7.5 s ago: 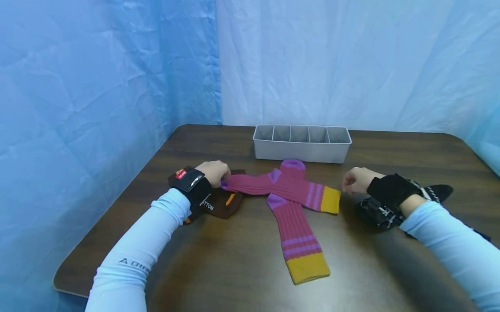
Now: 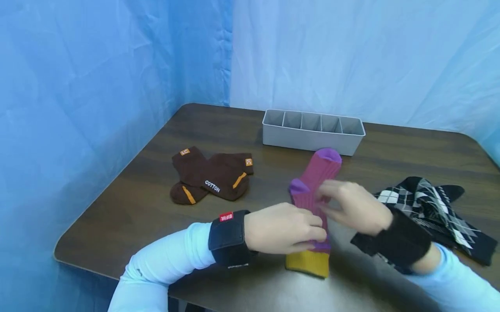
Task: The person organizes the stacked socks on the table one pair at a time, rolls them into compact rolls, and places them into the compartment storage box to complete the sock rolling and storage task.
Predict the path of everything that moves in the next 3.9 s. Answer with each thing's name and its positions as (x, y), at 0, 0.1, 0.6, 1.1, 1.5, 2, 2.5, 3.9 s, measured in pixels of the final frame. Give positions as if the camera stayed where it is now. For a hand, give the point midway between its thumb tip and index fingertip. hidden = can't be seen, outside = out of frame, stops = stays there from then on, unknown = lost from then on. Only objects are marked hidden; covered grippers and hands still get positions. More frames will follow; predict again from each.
left hand: (312, 246) (300, 254) (296, 265) (298, 255) (301, 245) (297, 235) (297, 249) (299, 227)
right hand: (313, 203) (314, 234) (317, 274) (314, 274) (313, 256) (315, 244) (312, 247) (317, 232)

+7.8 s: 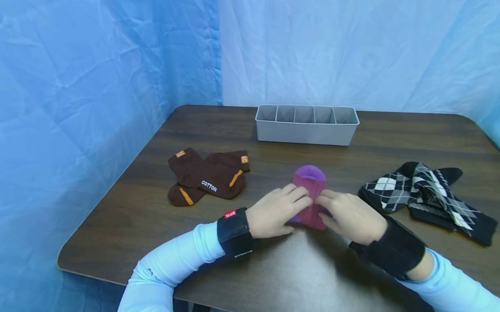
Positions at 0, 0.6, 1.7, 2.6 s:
magenta ribbed sock with yellow cuff: (311, 206) (308, 211) (308, 207) (300, 198)
magenta ribbed sock with yellow cuff: (312, 205) (308, 210) (308, 207) (300, 197)
left hand: (302, 217) (297, 214) (299, 213) (296, 187)
right hand: (311, 210) (310, 222) (305, 211) (304, 197)

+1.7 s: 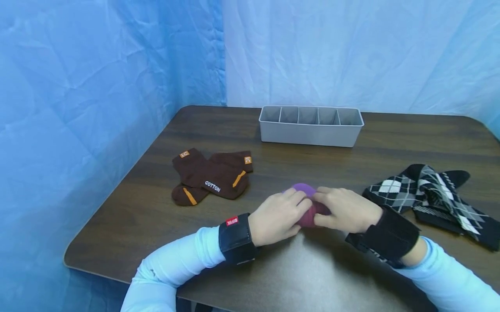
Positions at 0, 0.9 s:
magenta ribbed sock with yellow cuff: (311, 208) (303, 199)
magenta ribbed sock with yellow cuff: (311, 208) (303, 198)
left hand: (302, 215) (299, 188)
right hand: (308, 213) (308, 198)

